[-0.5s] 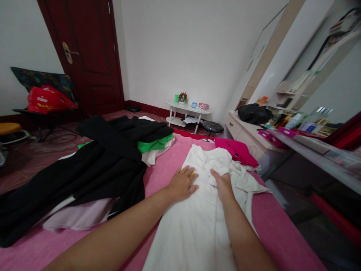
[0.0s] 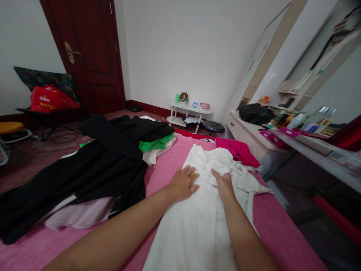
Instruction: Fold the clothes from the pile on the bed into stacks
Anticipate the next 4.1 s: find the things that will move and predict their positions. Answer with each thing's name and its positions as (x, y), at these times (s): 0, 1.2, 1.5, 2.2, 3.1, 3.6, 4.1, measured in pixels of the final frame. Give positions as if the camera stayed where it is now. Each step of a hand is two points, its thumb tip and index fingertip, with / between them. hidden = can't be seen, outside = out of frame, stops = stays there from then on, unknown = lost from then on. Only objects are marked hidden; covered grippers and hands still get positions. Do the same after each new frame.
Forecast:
white T-shirt with yellow and pink lettering: (204, 211) (203, 212) (203, 211) (210, 206) (204, 221) (199, 210) (194, 206)
right hand: (212, 168)/(215, 164) (211, 168)/(214, 164) (211, 168)/(214, 163) (217, 168)/(220, 163) (188, 190)/(185, 176) outside/(141, 262) outside/(130, 257)

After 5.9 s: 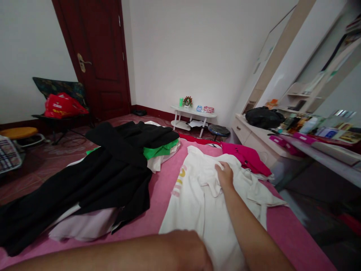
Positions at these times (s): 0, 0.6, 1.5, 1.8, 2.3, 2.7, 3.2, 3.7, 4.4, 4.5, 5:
white T-shirt with yellow and pink lettering: (212, 207) (211, 202) (209, 202) (207, 204) (210, 216) (215, 227) (215, 224) (210, 221) (211, 226) (211, 227) (214, 224)
left hand: (208, 256)/(215, 263) (192, 192)/(197, 179) (185, 180)/(193, 174) (179, 178)/(186, 169) (188, 183)/(195, 177) (213, 249)/(199, 241) (204, 223)/(204, 221) (191, 199)/(187, 182) (191, 198)/(188, 186) (190, 201)/(188, 185) (165, 247)/(178, 260)
right hand: (217, 165)/(218, 162) (206, 157)/(205, 150) (214, 148)/(214, 148) (202, 157)/(202, 153) (219, 174)/(228, 169) (221, 179)/(224, 180) (229, 177)/(229, 178) (211, 165)/(211, 159) outside outside outside

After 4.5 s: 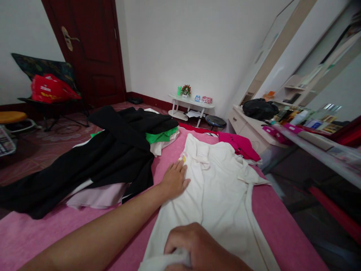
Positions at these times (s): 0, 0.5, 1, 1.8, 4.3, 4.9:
white T-shirt with yellow and pink lettering: (208, 197) (211, 192) (214, 198) (208, 188) (196, 198) (200, 187)
left hand: (189, 180)/(188, 167) (170, 211)/(181, 219) (187, 252)/(197, 245) (238, 239)/(244, 217) (204, 166)/(211, 153) (203, 166)/(206, 159)
right hand: outside/(166, 266) (189, 225)/(191, 224) outside (242, 225)/(238, 226) unknown

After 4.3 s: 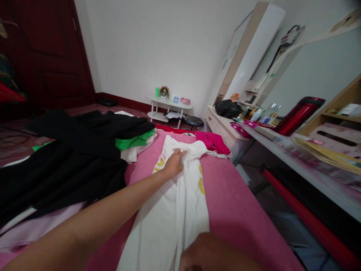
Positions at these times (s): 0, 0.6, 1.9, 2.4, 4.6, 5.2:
white T-shirt with yellow and pink lettering: (175, 199) (179, 187) (175, 189) (172, 203) (182, 167) (184, 167)
left hand: (181, 166)/(187, 153) (181, 166)/(183, 159) (172, 156)/(171, 147) (163, 179)/(171, 170) (174, 138)/(169, 121) (157, 177)/(167, 171)

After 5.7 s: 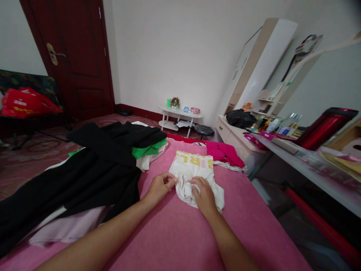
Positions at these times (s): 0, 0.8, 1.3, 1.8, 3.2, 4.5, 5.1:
left hand: (178, 178)/(176, 183) (178, 174)/(175, 179) (171, 182)/(169, 179) (164, 186)/(167, 183) (177, 187)/(171, 194) (176, 188)/(176, 180) (178, 193)/(185, 186)

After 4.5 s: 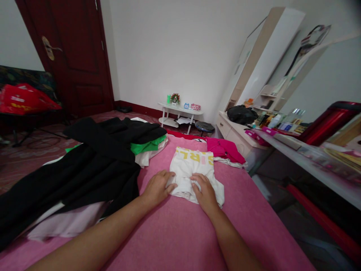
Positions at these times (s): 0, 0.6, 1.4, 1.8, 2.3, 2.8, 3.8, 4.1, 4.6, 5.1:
white T-shirt with yellow and pink lettering: (195, 173) (195, 173) (195, 173) (194, 174) (194, 177) (193, 198) (214, 165) (229, 128) (219, 148) (222, 151)
left hand: (175, 184)/(176, 176) (178, 189)/(184, 182) (184, 194)/(188, 175) (184, 197)/(188, 182) (176, 191)/(182, 184) (171, 184)/(164, 186) (179, 184)/(183, 186) (181, 188)/(185, 191) stops
right hand: (194, 183)/(190, 179) (195, 183)/(190, 179) (195, 184)/(190, 179) (197, 182)/(193, 179) (210, 183)/(212, 174) unknown

